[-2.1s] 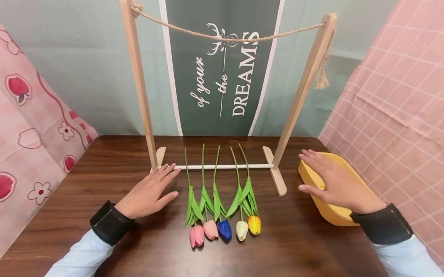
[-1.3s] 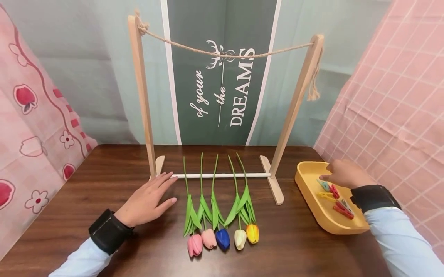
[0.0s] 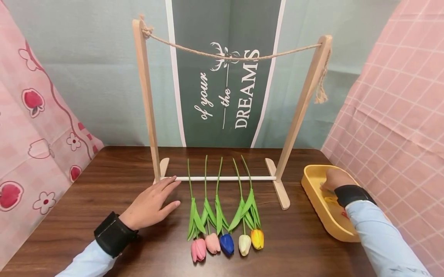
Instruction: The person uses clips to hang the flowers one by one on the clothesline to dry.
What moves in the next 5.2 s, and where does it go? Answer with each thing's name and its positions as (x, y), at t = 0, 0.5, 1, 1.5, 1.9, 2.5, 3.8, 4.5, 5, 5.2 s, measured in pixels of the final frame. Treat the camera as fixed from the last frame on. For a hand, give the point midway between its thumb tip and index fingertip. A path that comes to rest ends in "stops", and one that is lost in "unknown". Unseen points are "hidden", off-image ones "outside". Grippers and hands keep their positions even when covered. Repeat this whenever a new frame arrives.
bright pink tulip: (194, 214) (194, 214) (194, 214) (194, 214) (194, 214) (194, 214) (194, 214) (192, 211) (188, 201) (187, 198)
light blue clothespin: hidden hidden hidden hidden (329, 164) (308, 163) (274, 165) (270, 166) (269, 164) (267, 161)
left hand: (182, 193) (183, 194) (181, 192) (180, 191) (182, 190) (186, 188) (197, 198) (194, 194) (190, 183) (190, 179)
right hand: (333, 189) (332, 187) (333, 183) (337, 177) (333, 172) (311, 165) (277, 167) (273, 169) (272, 167) (269, 163)

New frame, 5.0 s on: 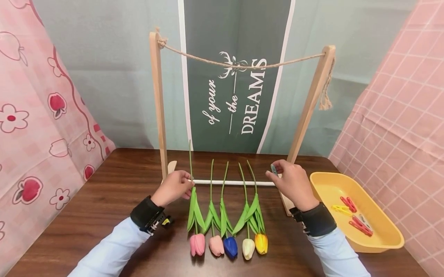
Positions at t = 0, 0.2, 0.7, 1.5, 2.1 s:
bright pink tulip: (194, 202) (193, 199) (192, 184) (191, 151) (190, 134)
light blue clothespin: (273, 168) (271, 165) (264, 147) (244, 110) (227, 76)
left hand: (197, 184) (196, 180) (197, 169) (196, 140) (194, 125)
right hand: (277, 171) (274, 167) (267, 149) (250, 110) (231, 67)

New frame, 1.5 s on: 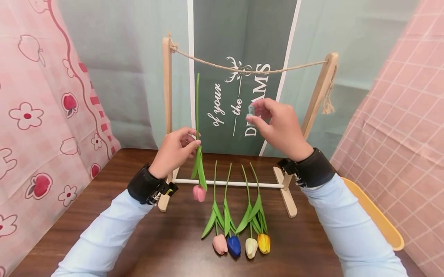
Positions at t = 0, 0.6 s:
bright pink tulip: (199, 150) (199, 134)
light blue clothespin: (250, 112) (235, 80)
left hand: (203, 140) (202, 126)
right hand: (255, 113) (240, 72)

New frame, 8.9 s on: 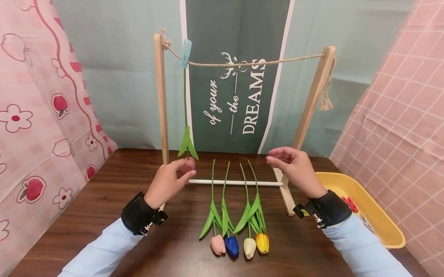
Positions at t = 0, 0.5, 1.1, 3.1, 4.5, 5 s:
red clothespin: (350, 204) (350, 204) hidden hidden (346, 198) (348, 193)
left hand: (197, 172) (199, 180) (202, 185) (203, 192) (204, 192) (206, 194)
right hand: (274, 159) (286, 166) (311, 167) unknown

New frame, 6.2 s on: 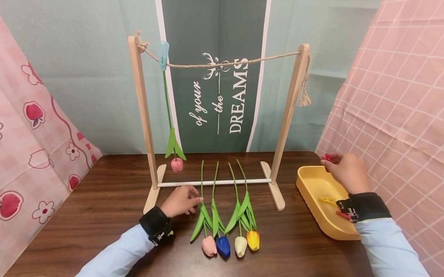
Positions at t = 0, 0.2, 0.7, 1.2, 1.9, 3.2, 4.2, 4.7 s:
pale peach tulip: (203, 212) (203, 212) (203, 212) (203, 212) (200, 209) (192, 181) (189, 152) (188, 144)
red clothespin: (327, 158) (319, 155) (304, 153) (284, 157) (263, 162) (240, 134) (216, 98) (205, 81)
left hand: (204, 201) (205, 199) (207, 200) (207, 203) (205, 201) (197, 176) (195, 152) (194, 144)
right hand: (331, 161) (323, 158) (309, 157) (288, 160) (267, 166) (243, 137) (220, 94) (208, 76)

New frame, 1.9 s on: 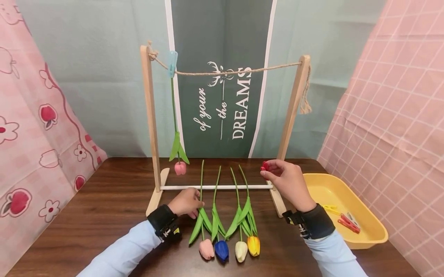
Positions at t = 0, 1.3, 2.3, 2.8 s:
pale peach tulip: (202, 212) (195, 183) (193, 155) (192, 147)
red clothespin: (265, 167) (242, 139) (221, 104) (211, 88)
left hand: (206, 205) (200, 178) (198, 155) (198, 148)
right hand: (268, 171) (246, 141) (224, 100) (213, 83)

